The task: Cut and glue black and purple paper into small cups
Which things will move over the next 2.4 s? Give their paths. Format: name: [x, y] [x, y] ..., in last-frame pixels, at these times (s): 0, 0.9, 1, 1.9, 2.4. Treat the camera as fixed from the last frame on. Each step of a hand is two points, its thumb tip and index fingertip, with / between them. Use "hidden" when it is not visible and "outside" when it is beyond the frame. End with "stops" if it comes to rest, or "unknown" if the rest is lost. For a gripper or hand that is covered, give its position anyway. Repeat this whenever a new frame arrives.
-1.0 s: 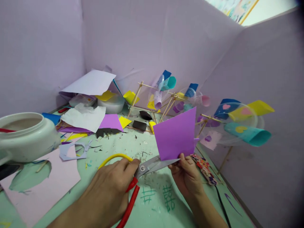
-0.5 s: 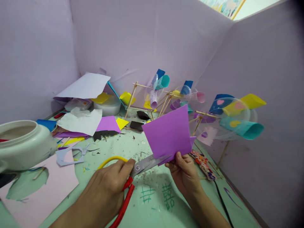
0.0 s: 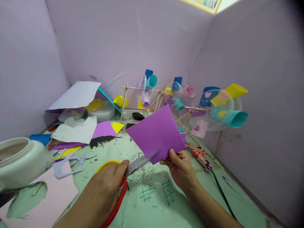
purple paper sheet: [158, 134] [147, 141] [144, 143] [147, 141] [147, 143]
left hand: [119, 179]/[130, 165] [120, 173]/[132, 161] [125, 168]/[135, 157] [118, 172]/[127, 161] [120, 167]/[130, 160]
right hand: [169, 150]/[166, 148] [167, 153]/[161, 155] [167, 153]/[161, 156] [169, 153]/[164, 156] [168, 155]/[163, 161]

